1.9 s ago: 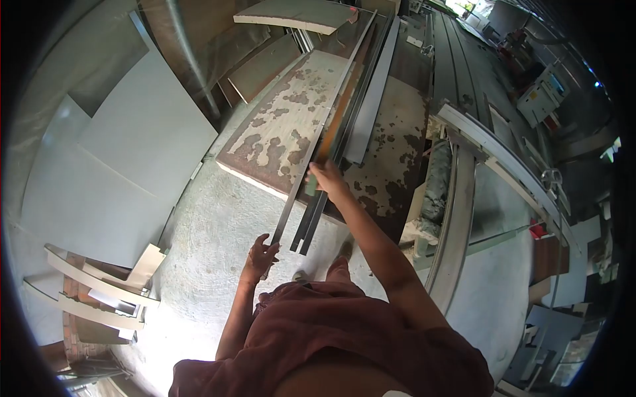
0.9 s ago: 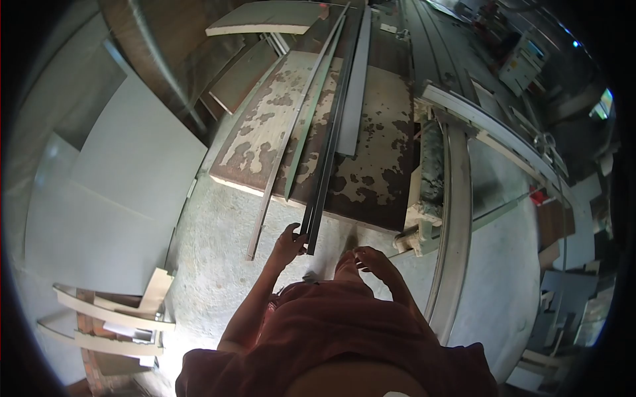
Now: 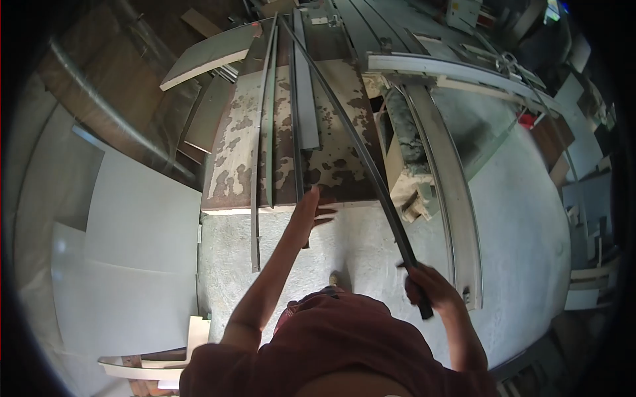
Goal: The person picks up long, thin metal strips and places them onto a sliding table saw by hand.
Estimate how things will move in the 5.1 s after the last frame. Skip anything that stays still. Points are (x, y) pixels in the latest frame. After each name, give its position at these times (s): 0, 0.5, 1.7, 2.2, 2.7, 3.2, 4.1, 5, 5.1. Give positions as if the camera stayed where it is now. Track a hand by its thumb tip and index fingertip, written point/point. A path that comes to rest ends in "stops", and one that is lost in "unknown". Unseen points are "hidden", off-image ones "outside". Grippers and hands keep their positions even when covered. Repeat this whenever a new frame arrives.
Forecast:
long dark gray strip: (360, 149) (371, 241) (383, 334) (386, 345) (390, 349) (401, 336) (396, 269) (382, 190) (382, 184)
left hand: (323, 191)/(323, 188) (351, 209)/(361, 219) (379, 338)/(373, 327) (384, 334)/(376, 320) (387, 316)/(383, 304) (409, 274)/(396, 263) (395, 210)/(375, 206) (385, 160)/(368, 160) (385, 156)/(368, 159)
right hand: (412, 271)/(399, 271) outside outside outside outside outside outside outside/(335, 396) outside/(336, 394)

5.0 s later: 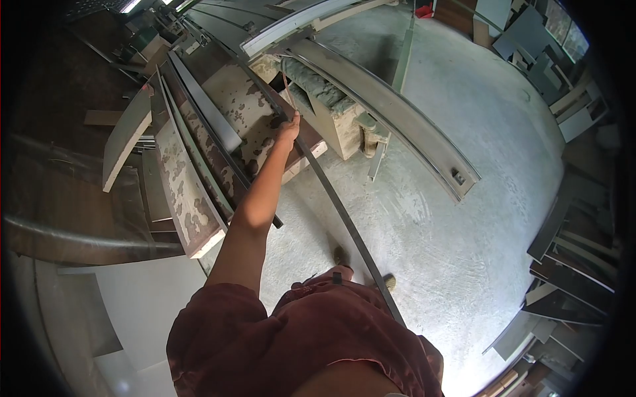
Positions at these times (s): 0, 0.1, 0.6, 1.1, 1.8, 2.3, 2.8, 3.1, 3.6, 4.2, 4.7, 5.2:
long dark gray strip: (293, 131) (291, 128) (275, 113) (260, 104) (264, 88) (269, 83) (276, 81) (274, 75) (265, 65) (263, 60) (257, 54) (253, 53)
left hand: (298, 113)/(287, 124) (296, 110)/(287, 123) (282, 99)/(275, 111) (274, 89)/(264, 100) (276, 96)/(263, 102) (307, 119)/(290, 115) (320, 114)/(294, 108) (314, 108)/(291, 101) (303, 102)/(282, 95) (295, 94)/(276, 89) (284, 89)/(267, 84) (279, 87)/(263, 82)
right hand: (405, 351)/(403, 342) (402, 347)/(401, 339) (383, 323)/(386, 317) (363, 304)/(369, 301) (365, 251)/(374, 251) (366, 202)/(373, 205) (353, 176)/(359, 182) (350, 169)/(356, 175) (353, 166)/(355, 157) (353, 163)/(353, 139) (334, 155)/(333, 131) (323, 146)/(322, 124)

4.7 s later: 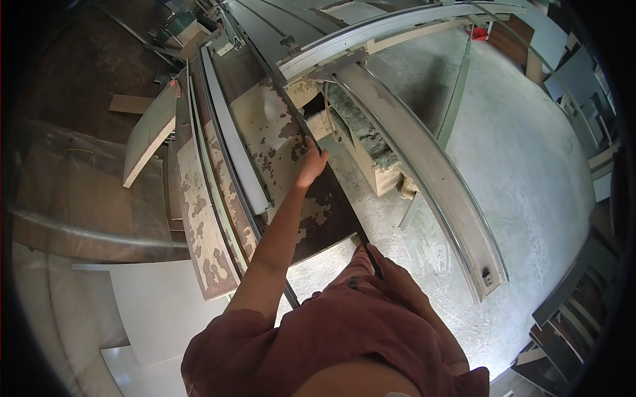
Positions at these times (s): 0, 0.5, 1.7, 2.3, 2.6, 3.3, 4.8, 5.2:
long dark gray strip: (292, 107) (287, 100) (283, 94) (275, 85) (267, 76) (266, 66) (266, 59) (265, 58)
left hand: (324, 149)/(304, 135) (318, 143)/(299, 130) (305, 125)/(287, 114) (297, 120)/(283, 109) (293, 112)/(278, 102) (287, 99)/(273, 92) (280, 83)/(268, 78) (280, 84)/(268, 80)
right hand: (368, 281)/(374, 246) (358, 266)/(363, 232) (335, 236)/(339, 205) (323, 222)/(328, 190) (314, 204)/(319, 176) (307, 174)/(310, 150) (295, 140)/(298, 121) (301, 156)/(293, 133)

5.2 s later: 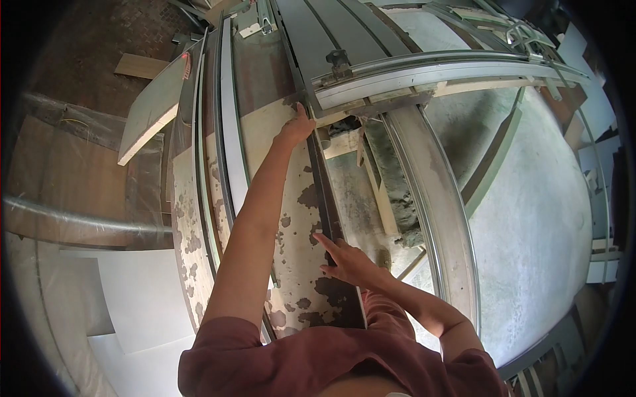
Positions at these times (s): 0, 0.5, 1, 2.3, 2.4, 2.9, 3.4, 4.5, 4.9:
long dark gray strip: (299, 84) (299, 91) (301, 86) (293, 77) (290, 75) (279, 70) (288, 59) (291, 45) (286, 39)
left hand: (313, 121)/(297, 106) (323, 164)/(301, 147) (341, 171)/(318, 147) (305, 173)/(280, 152) (280, 197)/(257, 179) (308, 209)/(291, 192) (294, 133)/(288, 134) (274, 81)/(288, 90) (265, 78)/(289, 80)
right hand: (325, 270)/(320, 234) (328, 269)/(322, 235) (335, 265)/(330, 230) (333, 228)/(324, 195) (333, 221)/(324, 190) (322, 186)/(313, 158) (311, 151)/(305, 124) (287, 97)/(294, 84) (284, 86)/(288, 80)

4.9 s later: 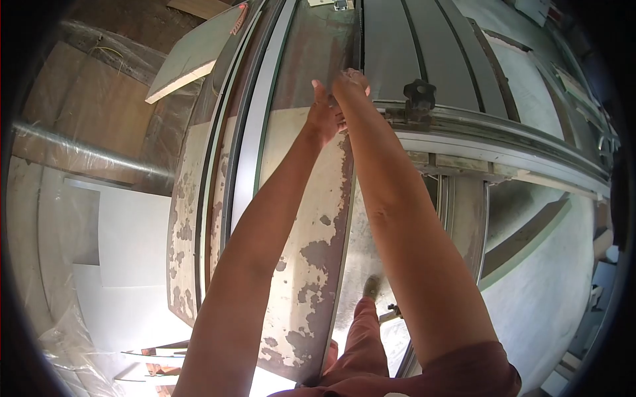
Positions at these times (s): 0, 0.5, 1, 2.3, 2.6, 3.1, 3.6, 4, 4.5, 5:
long dark gray strip: (358, 30) (356, 14) (356, 22) (329, 9) (316, 67) (174, 352) (234, 388) (235, 374) (212, 321) (209, 291)
left hand: (311, 81)/(344, 88) (311, 74)/(345, 83) (310, 72)/(328, 91) (277, 78)/(309, 98) (294, 138)/(328, 162) outside outside outside outside (221, 384)/(206, 376)
right hand: (335, 95)/(344, 86) (349, 58)/(356, 59) (356, 55)/(358, 54) (301, 32)/(315, 48) (252, 293)/(270, 268) (255, 390)/(264, 345) outside/(229, 394) outside/(220, 381) (184, 335)/(194, 321) (191, 299)/(203, 278)

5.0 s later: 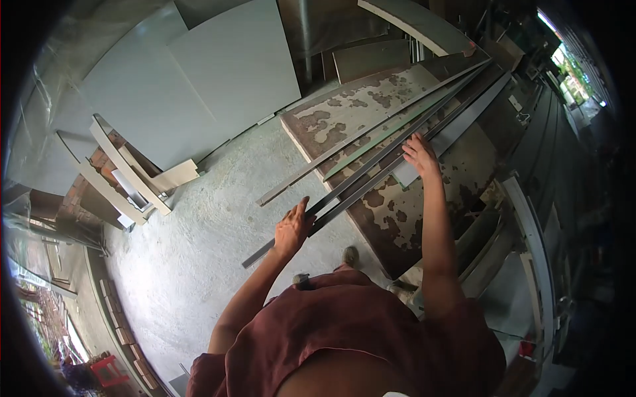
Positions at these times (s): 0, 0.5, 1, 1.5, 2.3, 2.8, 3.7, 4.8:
green and orange-brown strip: (390, 130) (417, 112) (438, 174) (429, 241) (460, 238) (488, 210) (517, 169) (534, 148)
left hand: (314, 218)/(306, 197) (338, 169)/(341, 153) (367, 271)/(379, 230) (419, 246)/(419, 256) (447, 248)/(440, 238) (483, 226)/(467, 209) (482, 203)/(473, 196) (490, 186)/(483, 179)
right hand: (413, 137)/(415, 137) (421, 226)/(411, 217) (394, 252)/(376, 242) (317, 383)/(316, 376) (359, 314)/(351, 308) (414, 281)/(404, 276) (480, 209)/(470, 208) (499, 183)/(504, 180)

